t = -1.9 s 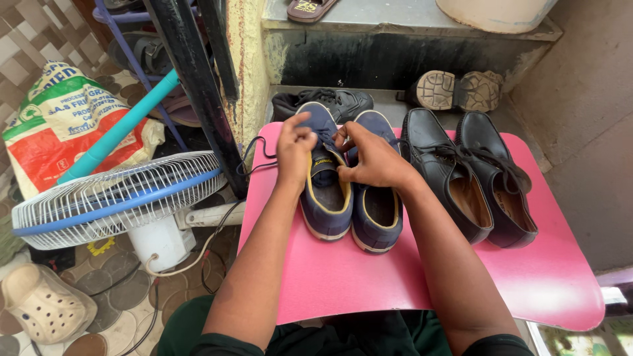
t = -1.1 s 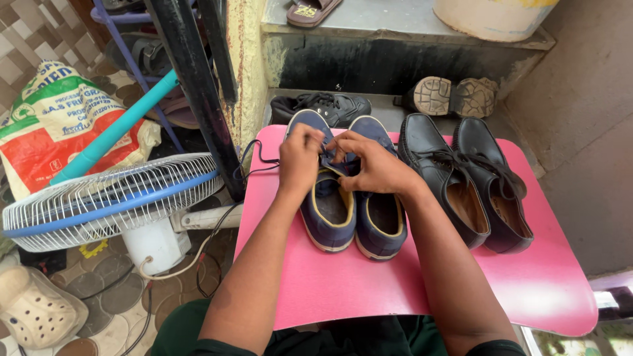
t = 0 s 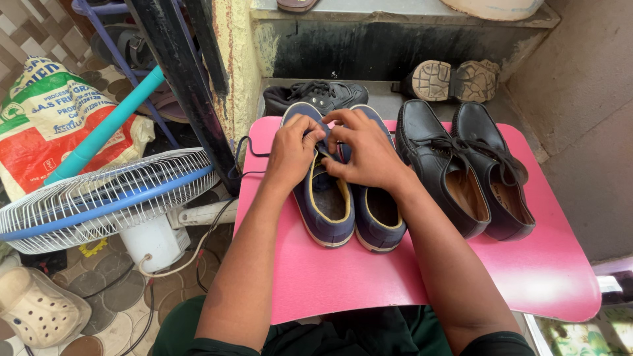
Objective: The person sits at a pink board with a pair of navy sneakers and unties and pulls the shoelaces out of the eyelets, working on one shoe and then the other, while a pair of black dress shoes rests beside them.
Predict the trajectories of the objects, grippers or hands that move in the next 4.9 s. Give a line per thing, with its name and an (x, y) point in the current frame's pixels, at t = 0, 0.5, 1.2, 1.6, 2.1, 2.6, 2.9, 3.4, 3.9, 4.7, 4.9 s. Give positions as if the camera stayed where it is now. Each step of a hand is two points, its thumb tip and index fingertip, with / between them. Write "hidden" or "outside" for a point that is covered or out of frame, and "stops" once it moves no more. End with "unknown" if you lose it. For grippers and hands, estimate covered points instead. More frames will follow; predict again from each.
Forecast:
left hand: (322, 131)/(314, 130) (292, 116)/(298, 124) (325, 141)/(326, 141) (276, 119)/(276, 119) (316, 138)/(315, 136) (316, 143)/(320, 135) (326, 140)/(327, 137) (298, 124)/(301, 127) (310, 136)/(316, 127) (312, 136)/(313, 134) (296, 121)/(297, 123)
right hand: (332, 165)/(343, 154) (334, 155)/(341, 151) (336, 163)/(342, 157) (335, 164)/(341, 159) (335, 163)/(341, 158) (335, 165)/(341, 159) (333, 166)/(341, 158) (336, 166)/(342, 157) (333, 165)/(332, 150) (333, 161)/(322, 145) (335, 158)/(321, 143)

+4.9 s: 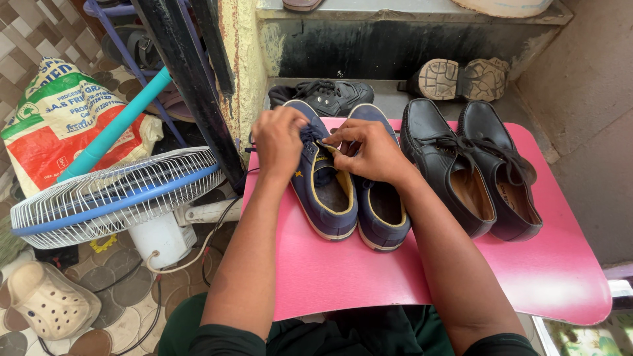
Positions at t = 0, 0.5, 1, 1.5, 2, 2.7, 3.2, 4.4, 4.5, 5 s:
navy shoelace: (312, 137) (314, 133) (317, 142) (319, 142) (319, 142) (319, 142) (325, 143) (322, 150) (325, 143) (316, 152)
left hand: (301, 120)/(302, 122) (292, 115)/(294, 129) (309, 130)/(304, 130) (321, 122)/(317, 124) (332, 170)/(310, 118) (303, 172)/(305, 129) (325, 157)/(321, 146) (321, 133)/(314, 137) (319, 133)/(316, 140) (317, 131)/(317, 133)
right hand: (339, 156)/(325, 141) (343, 152)/(344, 132) (339, 148)/(334, 135) (359, 152)/(340, 139) (328, 157)/(333, 142) (345, 151)/(339, 132) (334, 153)/(329, 119) (337, 133)/(328, 150) (346, 127)/(340, 159) (327, 160)/(323, 139)

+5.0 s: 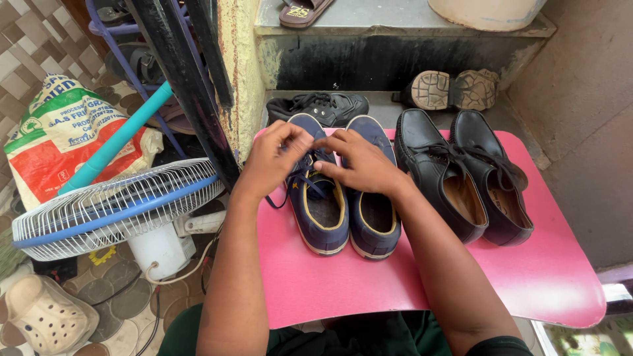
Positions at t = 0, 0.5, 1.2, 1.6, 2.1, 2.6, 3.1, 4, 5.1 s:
navy sneaker with yellow trim: (318, 186) (317, 185) (312, 199) (314, 207) (318, 214) (319, 216) (324, 219) (316, 221) (312, 221)
navy shoelace: (310, 161) (312, 153) (318, 168) (321, 175) (326, 181) (326, 181) (326, 181) (318, 180) (318, 179)
left hand: (310, 141)/(310, 143) (321, 181)/(309, 140) (303, 201)/(306, 172) (319, 208)/(309, 190) (325, 214)/(315, 190) (308, 238)/(311, 196) (310, 243)/(314, 202) (332, 219)/(306, 185) (331, 218)/(306, 182)
right hand: (320, 169)/(317, 149) (315, 147)/(325, 147) (336, 188)/(328, 170) (335, 193)/(332, 181) (355, 182)/(340, 171) (451, 301)/(424, 266) (421, 316)/(415, 297) (356, 133)/(364, 140) (354, 168)/(352, 165)

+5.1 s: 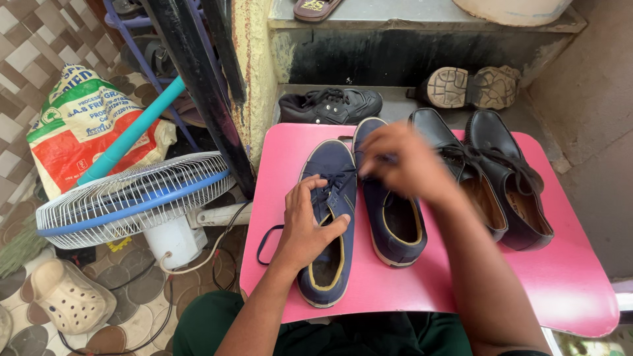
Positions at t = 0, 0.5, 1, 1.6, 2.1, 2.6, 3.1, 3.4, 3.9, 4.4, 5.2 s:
navy sneaker with yellow trim: (326, 222) (328, 222) (331, 220) (334, 219) (335, 221) (340, 222) (345, 225) (345, 225) (342, 223) (345, 226) (342, 221)
navy shoelace: (334, 181) (333, 185) (333, 185) (333, 185) (331, 191) (338, 172) (335, 164) (337, 175) (333, 183) (345, 165) (339, 177)
left hand: (345, 221)/(321, 183) (330, 227)/(315, 174) (316, 204)/(303, 172) (326, 209)/(309, 172) (328, 196)/(330, 186) (336, 148)/(328, 131) (334, 142)/(332, 146) (330, 157)/(324, 159) (332, 197)/(319, 182) (341, 167)/(325, 145) (336, 194)/(326, 176)
right hand: (372, 170)/(370, 167) (338, 238)/(325, 171) (350, 222)/(338, 174) (348, 213)/(334, 175) (341, 190)/(342, 187) (332, 197)/(338, 191) (339, 193)/(337, 181) (348, 164)/(346, 161) (337, 190)/(333, 183) (342, 168)/(347, 160) (351, 184)/(350, 167)

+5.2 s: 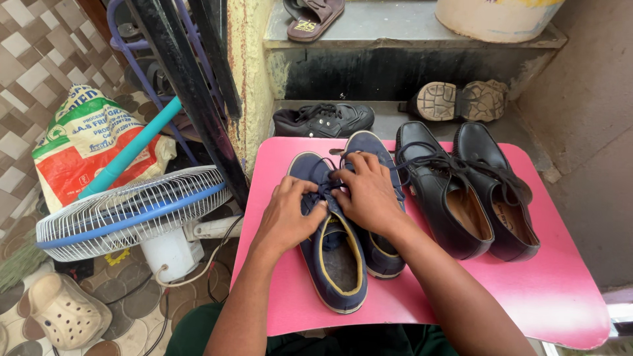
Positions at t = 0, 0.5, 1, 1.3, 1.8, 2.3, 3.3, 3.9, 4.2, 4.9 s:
navy shoelace: (325, 189) (316, 195) (325, 190) (324, 189) (322, 186) (318, 191) (330, 187) (330, 189) (324, 190) (326, 173)
left hand: (323, 205)/(313, 188) (320, 229)/(313, 185) (303, 222)/(312, 192) (319, 208)/(316, 191) (319, 186)/(313, 186) (220, 171)/(213, 162) (314, 201)/(311, 195) (318, 195)/(313, 192) (311, 173)/(310, 171) (314, 182)/(313, 152)
right hand: (337, 195)/(335, 179) (325, 211)/(323, 184) (344, 196)/(340, 178) (339, 198)/(334, 179) (340, 199)/(335, 189) (356, 166)/(384, 126) (395, 140)/(408, 145) (343, 174)/(371, 181) (322, 210)/(340, 181) (331, 185)/(326, 182)

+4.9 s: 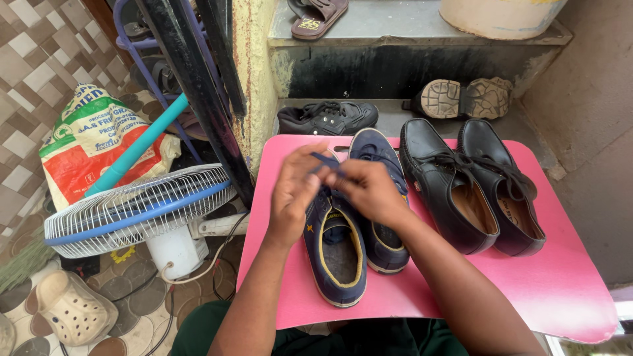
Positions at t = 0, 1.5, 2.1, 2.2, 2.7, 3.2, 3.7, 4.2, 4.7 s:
navy sneaker with yellow trim: (332, 228) (329, 227) (333, 227) (333, 226) (332, 227) (332, 227) (331, 226) (332, 228) (321, 214)
navy shoelace: (327, 168) (318, 181) (329, 189) (329, 187) (328, 190) (321, 186) (323, 184) (329, 190) (311, 175)
left hand: (315, 178)/(314, 147) (295, 170)/(291, 172) (315, 190)/(325, 179) (320, 185)/(321, 177) (326, 177)/(327, 173) (308, 172)/(293, 172) (303, 184)/(306, 175) (327, 191)/(330, 185) (301, 156)/(300, 155)
right hand: (332, 180)/(328, 178) (345, 191)/(338, 178) (349, 183)/(345, 177) (348, 186)/(344, 181) (333, 192)/(339, 188) (339, 188)/(344, 187) (335, 192)/(339, 190) (341, 175)/(342, 171) (326, 187)/(331, 175)

